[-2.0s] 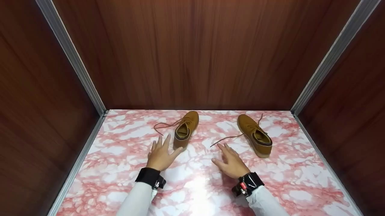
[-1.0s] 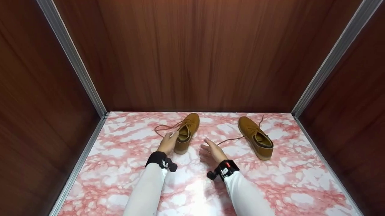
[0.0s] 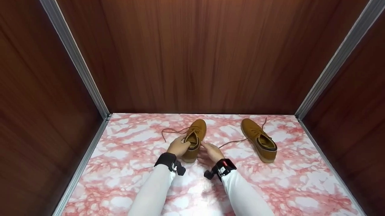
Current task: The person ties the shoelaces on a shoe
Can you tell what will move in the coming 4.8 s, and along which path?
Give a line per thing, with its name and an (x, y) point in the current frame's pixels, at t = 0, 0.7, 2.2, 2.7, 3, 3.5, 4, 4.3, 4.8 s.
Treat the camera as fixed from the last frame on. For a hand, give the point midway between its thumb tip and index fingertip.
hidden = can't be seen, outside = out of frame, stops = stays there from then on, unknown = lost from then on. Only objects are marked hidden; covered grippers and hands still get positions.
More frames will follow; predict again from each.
tan suede shoe: (194, 139) (197, 153) (201, 163) stops
brown shoelace: (182, 132) (186, 140) (189, 148) (190, 148) (190, 148) (196, 150) (198, 147) stops
left hand: (191, 137) (198, 151) (204, 166) (199, 162) (196, 158) (197, 155) (195, 157) (192, 155) (185, 141)
right hand: (203, 141) (208, 155) (214, 168) (215, 166) (214, 154) (208, 152) (213, 147) (218, 142) (225, 135)

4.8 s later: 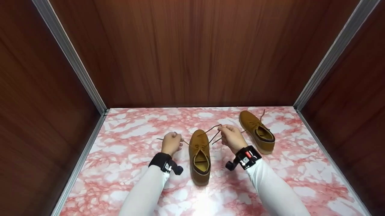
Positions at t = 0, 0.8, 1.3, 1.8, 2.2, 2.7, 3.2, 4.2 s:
brown shoelace: (199, 140) (212, 140) (209, 143) (209, 144) (206, 141) (202, 144) stops
left hand: (183, 135) (215, 127) (202, 136) (206, 143) (209, 144) (204, 139) (203, 136) (204, 135)
right hand: (222, 128) (236, 119) (232, 121) (231, 123) (210, 111) (220, 122) (217, 137) (213, 149)

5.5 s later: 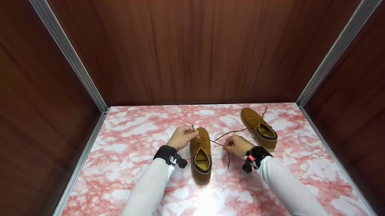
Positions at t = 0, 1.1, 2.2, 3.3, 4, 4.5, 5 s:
left hand: (201, 132) (197, 131) (198, 133) (198, 143) (196, 146) stops
right hand: (228, 147) (223, 132) (212, 137) (212, 150) (218, 141) (211, 139) (208, 140)

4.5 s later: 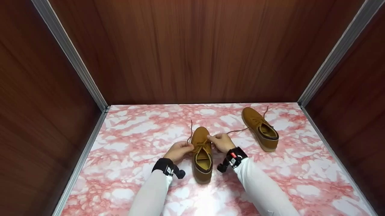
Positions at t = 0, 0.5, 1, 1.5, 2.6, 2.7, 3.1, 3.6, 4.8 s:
left hand: (197, 147) (197, 147) (198, 147) (197, 147) (195, 136) (195, 134) (195, 130) (191, 126) (183, 136)
right hand: (212, 138) (209, 139) (210, 139) (214, 131) (220, 125) (223, 124) (222, 123) (230, 123) (243, 129)

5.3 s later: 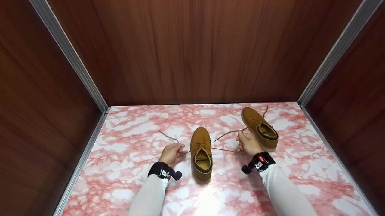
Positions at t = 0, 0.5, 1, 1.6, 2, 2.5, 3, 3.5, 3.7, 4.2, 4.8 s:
brown shoelace: (202, 147) (201, 147) (202, 147) (201, 147) (201, 146) (201, 145) (201, 145) (201, 143) (197, 140) stops
left hand: (186, 143) (187, 146) (190, 147) (189, 146) (190, 141) stops
right hand: (241, 134) (232, 136) (231, 136) (228, 135) (228, 133) (229, 130) (230, 128) (213, 117) (199, 117) (211, 124) (206, 137)

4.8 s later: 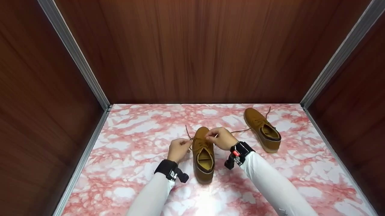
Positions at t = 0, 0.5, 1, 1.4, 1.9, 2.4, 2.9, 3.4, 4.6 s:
left hand: (194, 140) (195, 138) (195, 139) (195, 139) (191, 137) (187, 139) (187, 142) (188, 144) (188, 139)
right hand: (209, 136) (201, 147) (204, 146) (204, 144) (206, 142) (208, 141) (208, 141) (210, 139) (211, 137)

